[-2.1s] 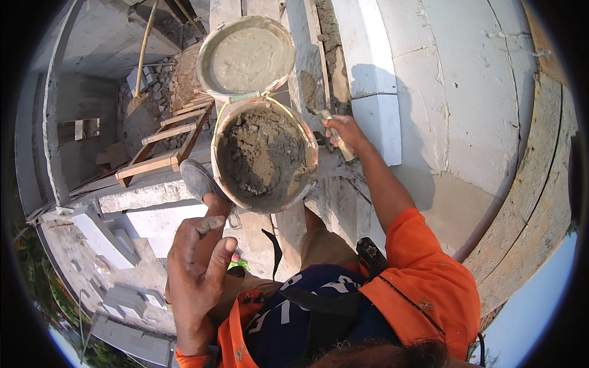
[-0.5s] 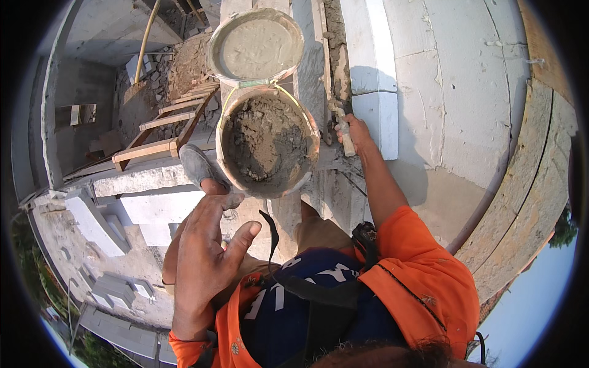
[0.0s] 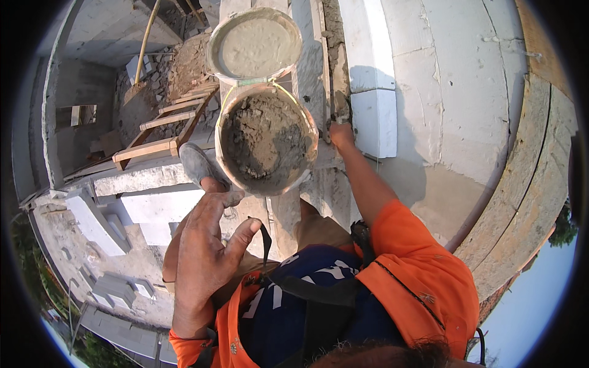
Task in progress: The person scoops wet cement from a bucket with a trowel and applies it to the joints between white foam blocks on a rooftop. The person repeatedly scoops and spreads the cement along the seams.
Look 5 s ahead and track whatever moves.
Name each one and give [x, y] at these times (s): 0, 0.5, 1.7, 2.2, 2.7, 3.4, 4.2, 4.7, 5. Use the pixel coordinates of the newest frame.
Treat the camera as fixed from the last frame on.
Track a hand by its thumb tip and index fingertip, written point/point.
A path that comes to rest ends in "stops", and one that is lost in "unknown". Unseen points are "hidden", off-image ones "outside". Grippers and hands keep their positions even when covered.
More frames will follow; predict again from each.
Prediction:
metal trowel with wooden handle: [337, 120] [349, 131] [315, 160] [316, 158] [327, 142] [284, 115] [267, 149] [270, 161] [283, 162]
left hand: [257, 224]/[239, 200] [244, 191]/[226, 176] [195, 123]/[194, 132] [181, 113]/[187, 123] [193, 109]/[193, 123] [199, 138]/[195, 140] [222, 137]/[219, 149] [219, 140]/[218, 148] [212, 144]/[211, 147]
right hand: [331, 125]/[338, 126] [335, 140]/[341, 139] [314, 200]/[317, 191] [316, 191]/[323, 196] [331, 177]/[332, 166] [301, 114]/[300, 110] [294, 160]/[291, 149] [295, 174]/[293, 154] [303, 176]/[304, 154]

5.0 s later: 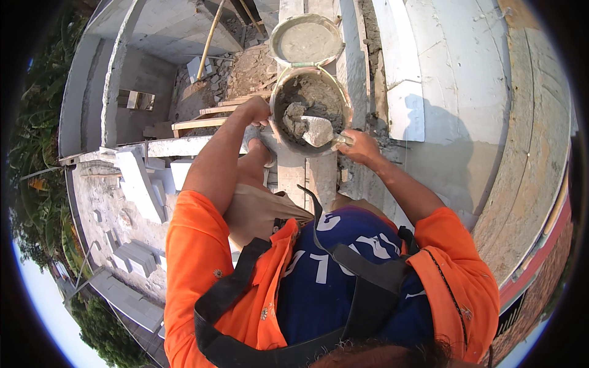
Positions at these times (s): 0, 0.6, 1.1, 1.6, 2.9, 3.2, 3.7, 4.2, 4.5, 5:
metal trowel with wooden handle: [325, 134] [357, 117] [373, 100] [372, 102] [383, 117] [353, 107] [317, 116] [310, 128] [312, 133] [335, 127]
left hand: [267, 115]/[267, 118] [266, 97]/[262, 100] [249, 147]/[243, 146] [249, 151]/[243, 147] [238, 144]/[237, 147] [214, 77]/[220, 80] [256, 36]/[249, 40] [266, 39]/[257, 41] [270, 41]/[260, 45] [264, 47]/[256, 48]
right hand: [340, 147]/[344, 132] [355, 134]/[357, 130] [363, 112]/[365, 113] [368, 103]/[366, 107] [378, 116]/[377, 122] [367, 127]/[373, 123] [342, 123]/[342, 117] [334, 141]/[335, 134] [331, 147]/[335, 138] [342, 142]/[345, 137]

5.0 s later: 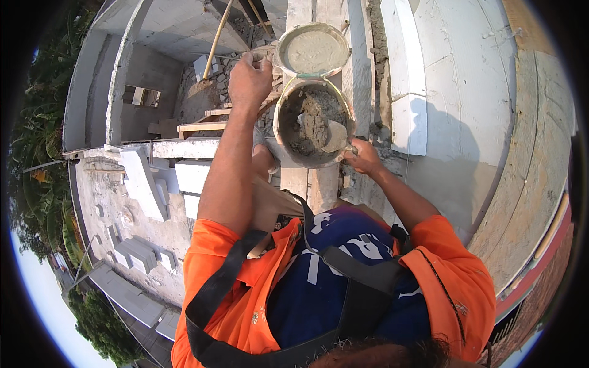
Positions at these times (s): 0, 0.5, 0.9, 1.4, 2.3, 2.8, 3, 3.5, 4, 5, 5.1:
metal trowel with wooden handle: [338, 139] [363, 102] [378, 90] [380, 89] [382, 84] [394, 97] [345, 132] [325, 124] [312, 140] [368, 102] [372, 95]
left hand: [269, 60]/[261, 61] [262, 79]/[256, 79] [260, 112]/[252, 106] [256, 124]/[249, 117] [262, 126]/[255, 116] [276, 92]/[268, 95] [279, 77]/[270, 82] [275, 80]/[264, 80] [281, 77]/[273, 78] [272, 94]/[262, 101] [272, 99]/[263, 105]
right hand: [344, 154]/[347, 149] [360, 118]/[363, 116] [369, 101]/[379, 102] [377, 84]/[375, 88] [376, 80]/[374, 84] [384, 114]/[383, 117] [365, 139]/[372, 130] [346, 132]/[346, 127] [328, 155]/[334, 147] [365, 116]/[371, 115] [368, 109]/[376, 109]

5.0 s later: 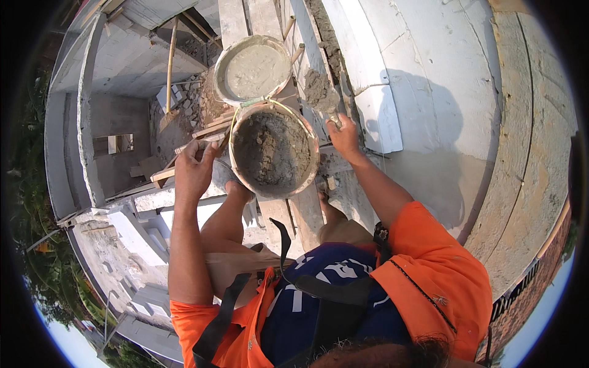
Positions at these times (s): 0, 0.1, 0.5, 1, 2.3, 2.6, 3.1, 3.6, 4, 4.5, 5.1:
metal trowel with wooden handle: [328, 105] [330, 95] [313, 99] [338, 82] [333, 81] [340, 89] [338, 80] [341, 73] [328, 126] [288, 156] [281, 174]
left hand: [214, 144]/[208, 152] [215, 150]/[211, 156] [210, 176]/[206, 177] [216, 180]/[210, 177] [228, 191]/[222, 185] [229, 188]/[224, 182] [236, 191]/[230, 183] [238, 181]/[231, 179] [221, 132]/[214, 140] [219, 131]/[212, 130] [221, 130]/[212, 128]
right hand: [328, 123]/[334, 118] [330, 112]/[339, 108] [312, 109]/[311, 112] [333, 75]/[332, 79] [327, 80]/[325, 85] [334, 84]/[333, 90] [331, 76]/[330, 83] [334, 72]/[331, 79] [336, 151]/[342, 141] [316, 156]/[315, 151] [307, 184]/[312, 174]

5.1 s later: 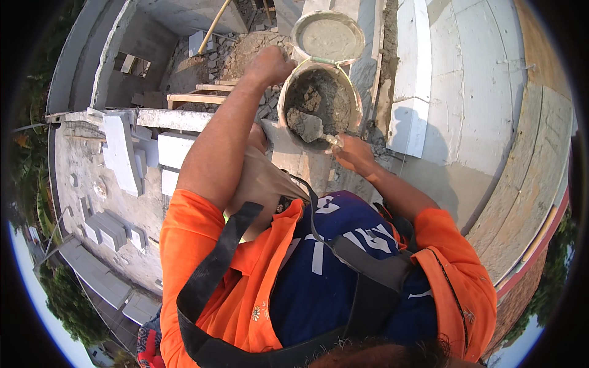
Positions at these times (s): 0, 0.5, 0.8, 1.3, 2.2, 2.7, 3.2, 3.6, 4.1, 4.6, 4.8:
metal trowel with wooden handle: [316, 132] [334, 133] [343, 128] [373, 105] [379, 118] [375, 117] [389, 117] [378, 131] [348, 108] [323, 126] [316, 133]
left hand: [294, 64]/[281, 61] [290, 66]/[278, 67] [293, 68]/[281, 68] [287, 83]/[276, 83] [295, 88]/[286, 82] [286, 95]/[278, 90] [294, 88]/[284, 86] [295, 68]/[281, 72] [287, 66]/[279, 69] [291, 66]/[280, 67] [294, 66]/[284, 67]
right hand: [337, 149]/[342, 144] [341, 150]/[345, 141] [348, 143]/[349, 136] [367, 118]/[370, 121] [376, 115]/[374, 118] [371, 115]/[369, 120] [381, 115]/[378, 119] [366, 146]/[370, 141] [363, 120]/[365, 116] [345, 141]/[346, 139] [336, 148]/[339, 144]

